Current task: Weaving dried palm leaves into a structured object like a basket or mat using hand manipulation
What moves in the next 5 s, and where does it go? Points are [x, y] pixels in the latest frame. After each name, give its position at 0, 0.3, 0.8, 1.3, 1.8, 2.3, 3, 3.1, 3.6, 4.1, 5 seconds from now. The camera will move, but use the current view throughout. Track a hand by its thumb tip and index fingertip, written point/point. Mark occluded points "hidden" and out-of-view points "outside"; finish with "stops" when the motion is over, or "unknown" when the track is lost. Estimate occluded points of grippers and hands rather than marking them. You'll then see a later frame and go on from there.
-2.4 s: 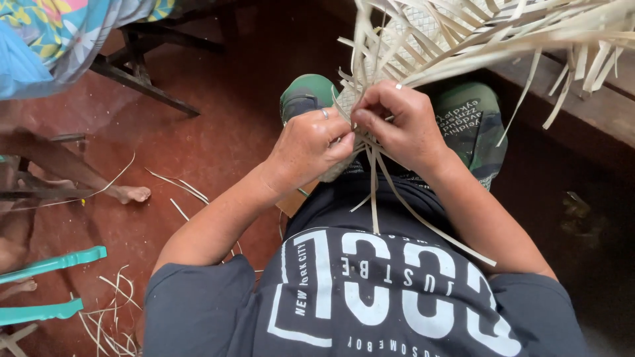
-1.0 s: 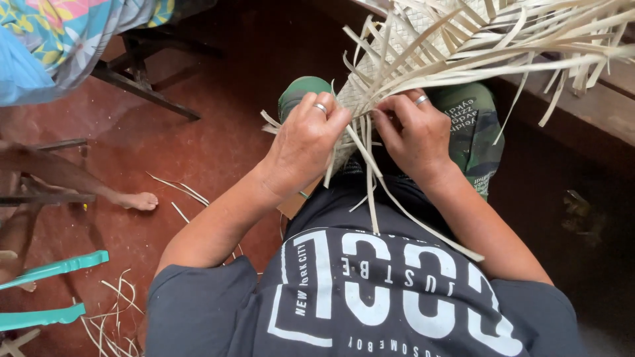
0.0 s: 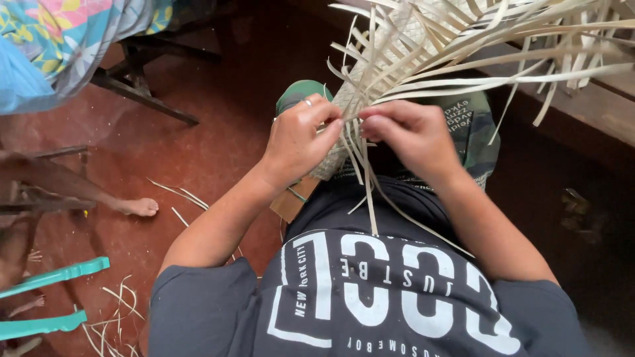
left hand: [339, 123]/[338, 123] [342, 125]/[342, 126] [337, 121]/[340, 120] [347, 120]/[339, 118] [340, 116]/[341, 124] [348, 121]/[345, 120] [349, 123]/[354, 121] [349, 128]/[350, 125] [349, 119]/[343, 127] [341, 120]/[341, 119] [342, 118]/[346, 124]
right hand: [366, 121]/[362, 114] [351, 111]/[354, 103] [347, 142]/[344, 141] [350, 142]/[353, 141] [401, 113]/[394, 94] [375, 108]/[387, 98] [352, 114]/[357, 111] [360, 109]/[363, 104] [353, 145]/[353, 141] [355, 139]/[360, 134] [380, 124]/[376, 125]

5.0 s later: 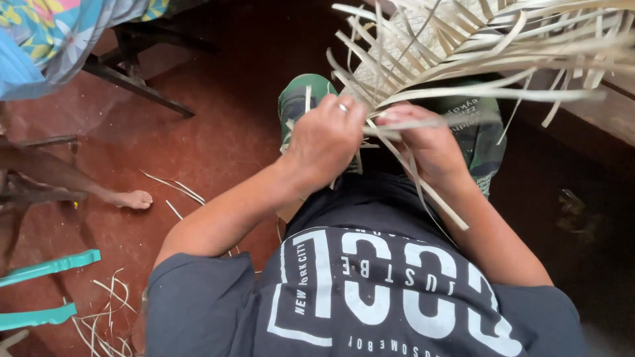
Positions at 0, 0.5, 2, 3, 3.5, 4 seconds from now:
left hand: [351, 114]/[354, 120] [358, 118]/[342, 122] [350, 110]/[342, 113] [354, 110]/[346, 114] [359, 111]/[352, 108] [344, 99]/[329, 106]
right hand: [389, 121]/[384, 122] [373, 113]/[380, 107] [394, 161]/[405, 84] [369, 111]/[366, 99] [361, 118]/[366, 118] [426, 58]/[444, 26]

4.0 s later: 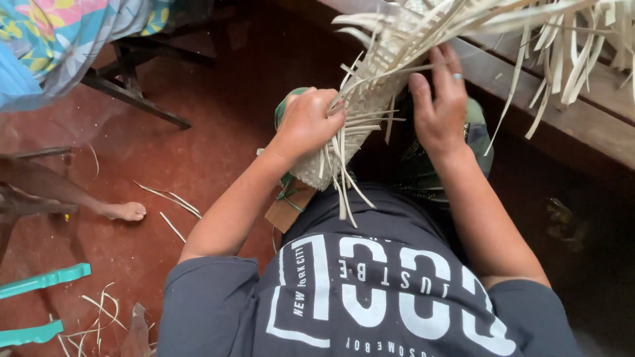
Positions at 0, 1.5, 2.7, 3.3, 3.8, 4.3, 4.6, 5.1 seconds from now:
partly woven palm leaf piece: [385, 65] [383, 69] [376, 89] [379, 86] stops
left hand: [338, 112]/[324, 118] [345, 126]/[344, 115] [330, 134]/[325, 143] [319, 134]/[323, 147] [333, 143]/[328, 141] [336, 143]/[325, 149] [333, 145]/[324, 150] [331, 137]/[325, 146]
right hand: [416, 74]/[432, 44] [351, 123]/[356, 123] [294, 205]/[287, 203] [340, 144]/[339, 155] [346, 131]/[345, 137] [347, 135]/[345, 134] [356, 127]/[357, 124] [380, 114]/[390, 125]

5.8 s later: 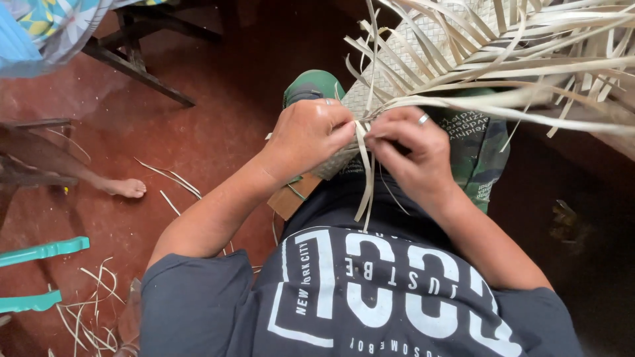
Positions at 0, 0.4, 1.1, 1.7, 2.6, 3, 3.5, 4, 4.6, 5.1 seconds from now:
partly woven palm leaf piece: [399, 71] [400, 73] [406, 68] [411, 62] [406, 67] [394, 55] [396, 51] [396, 45] [397, 48] [392, 50]
left hand: [355, 123]/[340, 134] [349, 122]/[338, 130] [357, 121]/[347, 122] [353, 119]/[353, 115] [354, 114]/[353, 118] [327, 90]/[334, 96] [342, 96]/[344, 103] [345, 108]/[356, 103] [362, 109]/[360, 118] [345, 107]/[357, 112]
right hand: [366, 138]/[366, 133] [371, 130]/[368, 128] [370, 135]/[366, 133] [379, 112]/[373, 103] [367, 146]/[371, 138] [399, 112]/[393, 108] [360, 112]/[361, 109] [397, 101]/[397, 105] [368, 101]/[373, 96] [381, 136]/[366, 114]

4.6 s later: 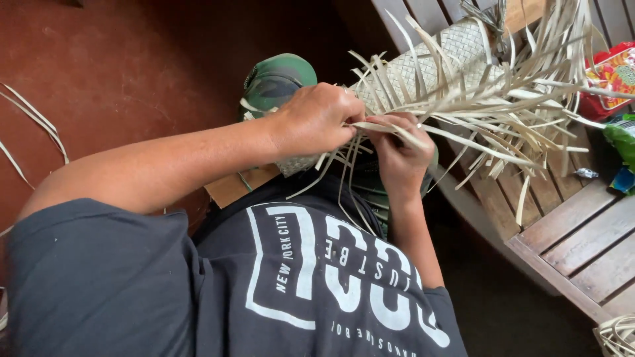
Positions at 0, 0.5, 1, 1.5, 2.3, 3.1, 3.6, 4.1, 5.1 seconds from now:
left hand: [353, 125]/[349, 133] [335, 116]/[344, 125] [346, 121]/[352, 127] [358, 123]/[350, 127] [358, 115]/[356, 119] [347, 104]/[342, 121] [370, 121]/[366, 120] [360, 117]/[354, 119] [361, 116]/[343, 118]
right hand: [364, 121]/[370, 119] [365, 158]/[365, 135] [353, 142]/[359, 144] [346, 142]/[358, 139] [370, 127]/[384, 112] [380, 143]/[375, 137] [386, 129]/[385, 131] [400, 138]/[404, 120] [357, 146]/[356, 143]

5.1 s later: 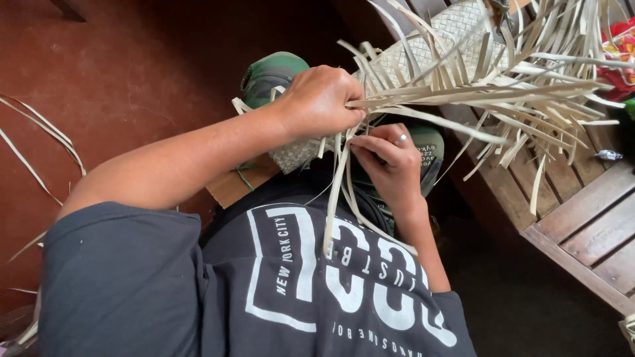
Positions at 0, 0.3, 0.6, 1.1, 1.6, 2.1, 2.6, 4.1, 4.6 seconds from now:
left hand: [357, 111]/[338, 115] [363, 111]/[344, 116] [362, 115]/[362, 115] [365, 121]/[343, 109] [364, 138]/[346, 127] [316, 114]/[317, 122] [312, 107]/[326, 112] [348, 123]/[330, 132] [354, 131]/[336, 136]
right hand: [355, 142]/[354, 139] [332, 158]/[322, 152] [377, 120]/[379, 113] [350, 120]/[348, 119] [301, 159]/[293, 152] [354, 140]/[346, 137] [365, 129]/[364, 124] [371, 122]/[380, 122] [364, 127]/[371, 123]

